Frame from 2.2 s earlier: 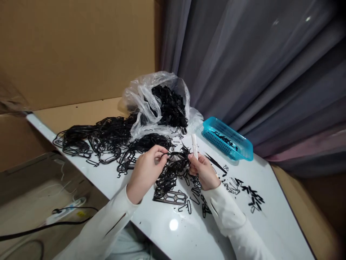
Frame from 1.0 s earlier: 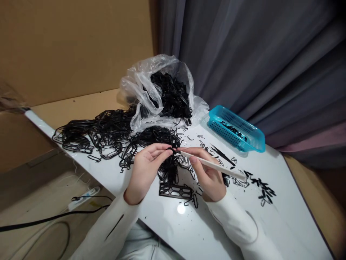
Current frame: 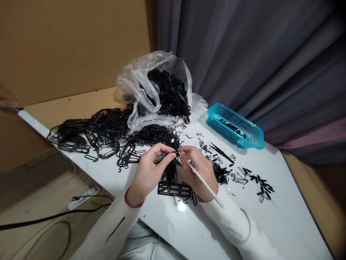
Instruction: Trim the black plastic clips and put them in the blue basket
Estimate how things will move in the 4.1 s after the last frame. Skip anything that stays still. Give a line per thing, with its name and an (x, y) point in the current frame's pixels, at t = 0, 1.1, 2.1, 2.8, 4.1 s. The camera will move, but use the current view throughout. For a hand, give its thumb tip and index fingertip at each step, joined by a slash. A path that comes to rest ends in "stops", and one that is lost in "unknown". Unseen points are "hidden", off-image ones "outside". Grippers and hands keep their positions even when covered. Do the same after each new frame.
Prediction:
white-handled craft knife: (200, 179) (194, 182) (211, 158) (229, 138) (207, 164)
left hand: (175, 153)/(174, 154) (178, 156)/(174, 153) (168, 156)/(166, 151) (166, 153)/(165, 153) (172, 151)/(174, 141)
right hand: (183, 159)/(179, 161) (183, 158)/(182, 159) (211, 161)/(217, 164) (215, 134)/(204, 146) (187, 150)/(187, 155)

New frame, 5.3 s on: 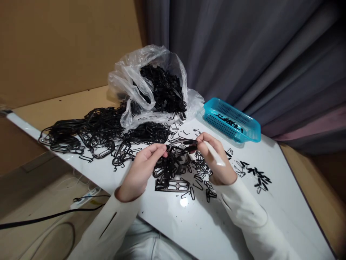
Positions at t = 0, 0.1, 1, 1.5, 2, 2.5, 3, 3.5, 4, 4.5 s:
white-handled craft knife: (213, 153) (215, 149) (201, 154) (204, 152) (201, 155) (197, 159) (205, 151) (205, 154) stops
left hand: (165, 146)/(166, 154) (167, 147)/(166, 156) (167, 147)/(165, 144) (171, 150)/(166, 142) (170, 150)/(166, 142) (172, 150)/(167, 148) stops
right hand: (194, 143)/(199, 148) (198, 140)/(201, 145) (190, 146)/(176, 148) (193, 144)/(176, 147) (185, 147)/(174, 149) (178, 152)/(172, 154) (201, 140)/(183, 149) (196, 142)/(183, 151) stops

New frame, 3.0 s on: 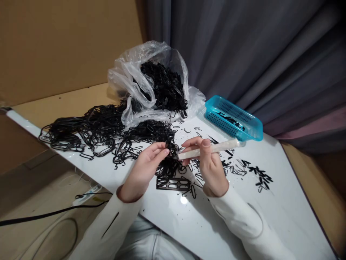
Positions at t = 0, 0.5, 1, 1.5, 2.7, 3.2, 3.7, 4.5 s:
white-handled craft knife: (208, 149) (208, 153) (206, 152) (205, 152) hidden (196, 168) (207, 151) (199, 147)
right hand: (203, 138)/(184, 147) (198, 140)/(184, 149) stops

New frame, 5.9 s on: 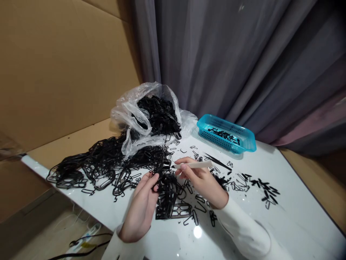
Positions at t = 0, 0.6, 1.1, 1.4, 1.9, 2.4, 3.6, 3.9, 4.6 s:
white-handled craft knife: (192, 165) (184, 188) (200, 171) (197, 172) (199, 165) (198, 179) (196, 180) (195, 180) (200, 195)
bunch of black plastic clips: (167, 191) (161, 194) (167, 187) (169, 190) (166, 196) stops
left hand: (160, 174)/(155, 175) (156, 183)/(157, 171) (167, 177)/(163, 168) (169, 176)/(169, 172) (169, 176)/(166, 175) (164, 177)/(163, 173) (164, 177)/(163, 174) (165, 177)/(163, 173) (168, 176)/(167, 175)
right hand: (181, 164)/(175, 165) (168, 186)/(167, 178) (182, 165)/(182, 168) (179, 169)/(179, 173) (193, 155)/(181, 154) (183, 171)/(172, 175) (181, 171)/(172, 174) (182, 171)/(173, 173) (175, 177)/(170, 174)

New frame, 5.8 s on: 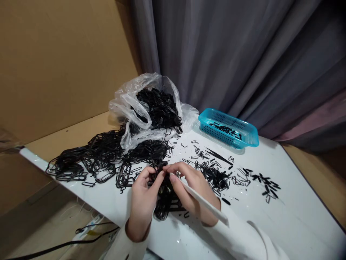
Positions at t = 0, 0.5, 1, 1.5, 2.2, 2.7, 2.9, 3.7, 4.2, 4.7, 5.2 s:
white-handled craft knife: (202, 200) (206, 178) (203, 178) (203, 182) (203, 184) (204, 184) (203, 184) (203, 190) (202, 187) (206, 179) (204, 178)
left hand: (165, 172)/(159, 174) (164, 168)/(162, 167) (163, 168)/(164, 167) (165, 170)/(167, 168) (167, 170)/(166, 167) (165, 167)/(163, 164) (166, 167)/(164, 164) stops
right hand: (172, 179)/(166, 176) (180, 163)/(174, 162) (176, 166)/(171, 165) (176, 170)/(171, 168) (174, 171)/(170, 170) (174, 171)/(170, 169) (174, 171)/(169, 170) (174, 171)/(168, 170) (176, 170)/(170, 169) (177, 166)/(172, 169) (177, 165)/(172, 168)

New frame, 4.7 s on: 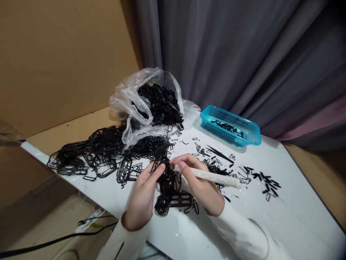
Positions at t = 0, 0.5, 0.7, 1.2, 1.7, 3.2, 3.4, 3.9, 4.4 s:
white-handled craft knife: (208, 176) (206, 176) (205, 176) (204, 185) (208, 173) (210, 171) (223, 170) (236, 163) (240, 173)
left hand: (168, 163)/(166, 162) (168, 163)/(167, 161) (169, 165)/(168, 161) (170, 167)/(169, 162) (169, 166)/(170, 162) (167, 164)/(169, 161) (164, 164)/(161, 160) (173, 167)/(178, 165) (211, 172)/(211, 172)
right hand: (179, 162)/(173, 165) (179, 161)/(173, 165) (178, 163)/(173, 164) (178, 165)/(172, 168) (179, 162)/(174, 165) (182, 160)/(174, 163) (192, 154)/(186, 158) (235, 165)/(232, 164) (243, 178)/(244, 177)

